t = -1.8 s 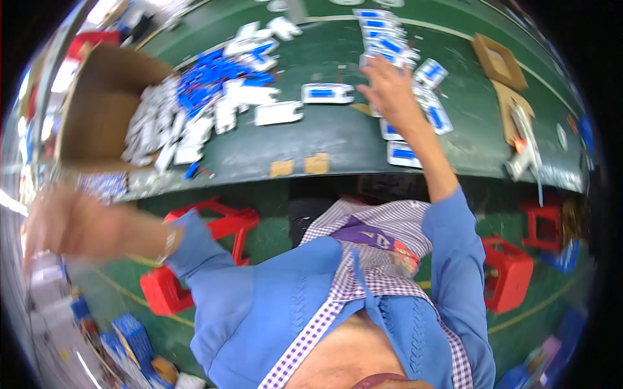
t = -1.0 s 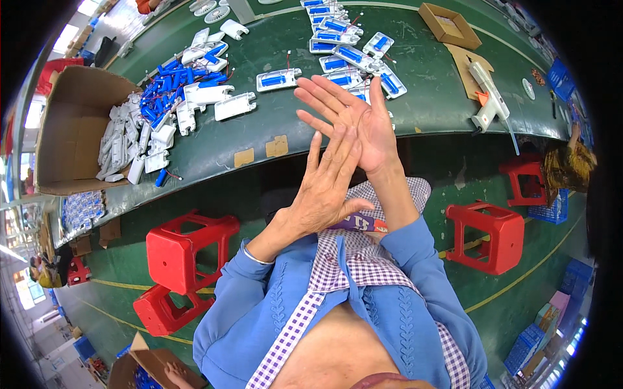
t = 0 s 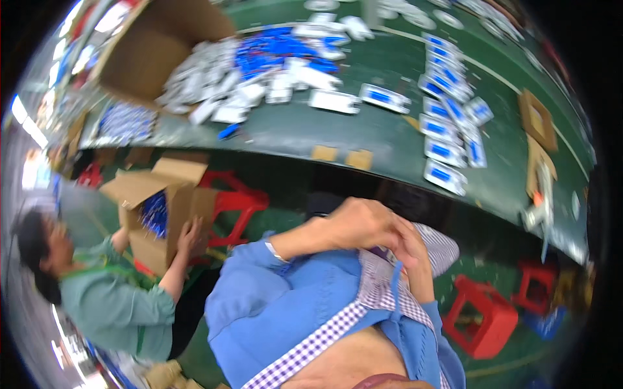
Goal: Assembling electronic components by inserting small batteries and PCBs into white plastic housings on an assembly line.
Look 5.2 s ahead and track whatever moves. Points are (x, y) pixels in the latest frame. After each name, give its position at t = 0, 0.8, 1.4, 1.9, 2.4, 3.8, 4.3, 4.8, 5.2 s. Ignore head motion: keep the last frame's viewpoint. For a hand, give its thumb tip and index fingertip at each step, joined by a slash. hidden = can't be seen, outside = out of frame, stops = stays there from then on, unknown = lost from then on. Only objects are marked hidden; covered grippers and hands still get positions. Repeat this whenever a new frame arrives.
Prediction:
bunch of white housings with blue batteries: (443, 112) (433, 113) (439, 117) (441, 106) (439, 103) (451, 129) (448, 109) (445, 109) (434, 104)
left hand: (389, 233)/(399, 218) (450, 89)/(437, 65) (448, 117)/(454, 113) (461, 64)/(453, 56) (444, 64)/(422, 36) (460, 100)/(456, 84) (456, 94)/(448, 82) (459, 94)/(448, 88) (439, 96)/(431, 88)
right hand: (400, 212)/(383, 208) (455, 190)/(434, 181) (445, 183)/(433, 180) (453, 184)/(437, 174) (457, 174)/(441, 167) (476, 171)/(450, 164) (476, 127)/(458, 119) (470, 114)/(455, 107) (468, 107)/(444, 97)

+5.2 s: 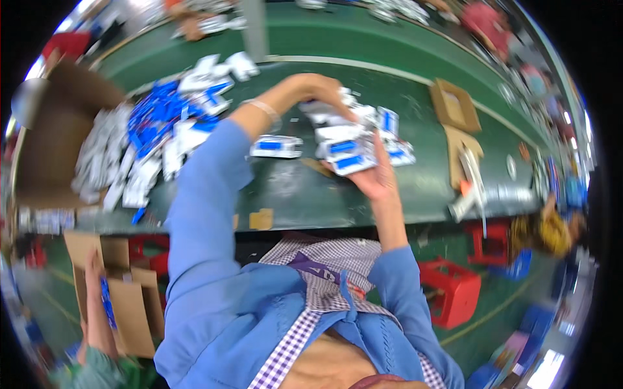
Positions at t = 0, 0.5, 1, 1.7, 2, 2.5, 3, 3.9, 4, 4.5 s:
bunch of white housings with blue batteries: (343, 134) (356, 129) (397, 267) (363, 224) hidden hidden hidden hidden hidden hidden
pair of white housings with blue batteries: (389, 128) (389, 128) (389, 128) (389, 128) (389, 128) (391, 129) (390, 147) (424, 163) (435, 189) (371, 243)
white housing with blue battery: (393, 177) (393, 177) (393, 177) (393, 177) (393, 177) (393, 177) (382, 196) (375, 189) stops
left hand: (348, 123)/(340, 113) (364, 120)/(360, 85) (396, 270)/(400, 223) (356, 227)/(350, 203) (339, 262)/(335, 255) (386, 200)/(383, 167) (382, 209)/(381, 181) (279, 151)/(279, 141) (281, 154)/(281, 143) (274, 157)/(283, 145)
right hand: (380, 133)/(354, 124) (391, 138)/(367, 124) (415, 280)/(405, 262) (384, 231)/(377, 236) (409, 251)/(394, 234) (373, 135)/(384, 118) (384, 157)/(390, 144) (426, 157)/(429, 151) (449, 181)/(445, 168) (371, 239)/(368, 234)

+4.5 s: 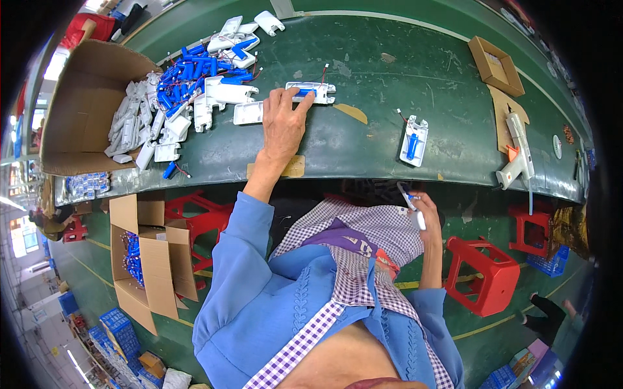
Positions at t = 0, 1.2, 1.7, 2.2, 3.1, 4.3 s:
white housing with blue battery: (414, 142) (412, 217) hidden hidden hidden hidden
white housing with blue battery and red wire: (311, 92) (324, 122) (359, 234) (363, 230) (379, 230) (383, 51)
left hand: (303, 108)/(311, 94) (342, 137)/(316, 111) (363, 232)/(360, 225) (363, 223)/(366, 220) (378, 218)/(382, 214) (363, 98)/(335, 47)
right hand: (413, 201)/(410, 196) (406, 226)/(409, 200) (386, 222)/(377, 217) (379, 227)/(374, 220) (400, 232)/(395, 222) (427, 83)/(434, 58)

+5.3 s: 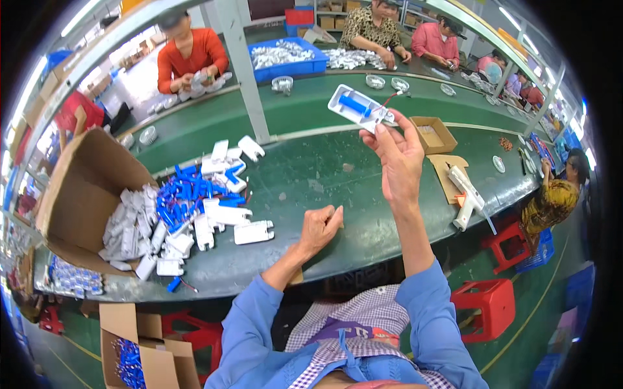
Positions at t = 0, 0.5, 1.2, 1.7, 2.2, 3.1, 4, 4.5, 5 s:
white housing with blue battery and red wire: (360, 108) (345, 116) (347, 132) (403, 262) hidden hidden hidden hidden hidden
left hand: (343, 207)/(331, 221) (352, 220)/(343, 223) (352, 217)/(341, 222) (350, 218)/(337, 224) (345, 221)/(336, 223) (351, 226)/(339, 224) (353, 229)/(337, 230) (350, 228)/(334, 229) (350, 220)/(335, 219)
right hand: (380, 123)/(386, 108) (366, 132)/(369, 116) (364, 149)/(371, 134) (406, 250)/(398, 235) (374, 296)/(377, 295) (369, 296)/(367, 298) (371, 298)/(368, 300) (370, 301)/(367, 303) (412, 316)/(412, 312)

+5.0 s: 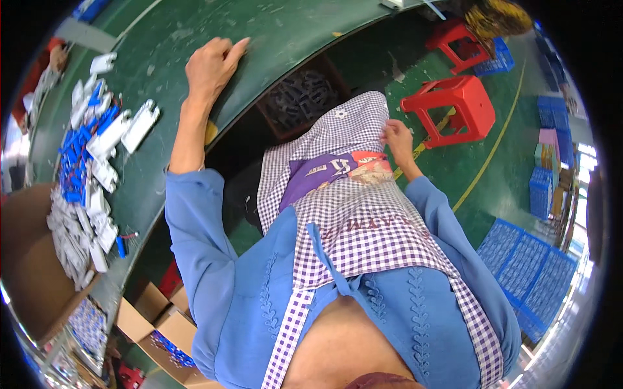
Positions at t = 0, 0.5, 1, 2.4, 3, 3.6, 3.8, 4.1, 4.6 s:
left hand: (248, 44)/(229, 55) (231, 43)/(214, 56) (238, 48)/(222, 60) (280, 38)/(265, 31) (263, 30)/(247, 32) (246, 39)/(229, 46) (248, 65)/(233, 62) (229, 175)/(217, 180) (256, 206)/(253, 199)
right hand: (387, 129)/(385, 124) (372, 192)/(371, 194) (375, 165)/(376, 168) (338, 15)/(340, 12) (312, 4)/(316, 2) (291, 25)/(292, 25) (296, 20)/(301, 20) (296, 19)/(301, 19) (293, 10)/(298, 9)

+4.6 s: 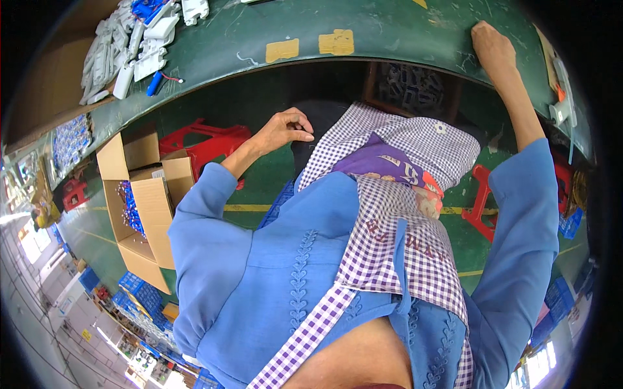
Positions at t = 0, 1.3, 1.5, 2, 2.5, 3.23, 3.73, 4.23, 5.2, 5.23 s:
left hand: (312, 139)/(313, 131) (306, 114)/(303, 115) (332, 113)/(326, 96) (312, 64)/(314, 68) (248, 116)/(256, 126) (193, 58)/(197, 78) (185, 50)/(191, 64) (199, 39)/(202, 52) (194, 44)/(200, 56) (195, 44)/(200, 57)
right hand: (483, 33)/(487, 36) (486, 46)/(487, 44) (463, 47)/(468, 38) (472, 47)/(482, 40) (474, 49)/(486, 40) (481, 45)/(486, 43) (488, 36)/(493, 36) (487, 34)/(493, 35) (482, 32)/(487, 35) (482, 32)/(487, 35)

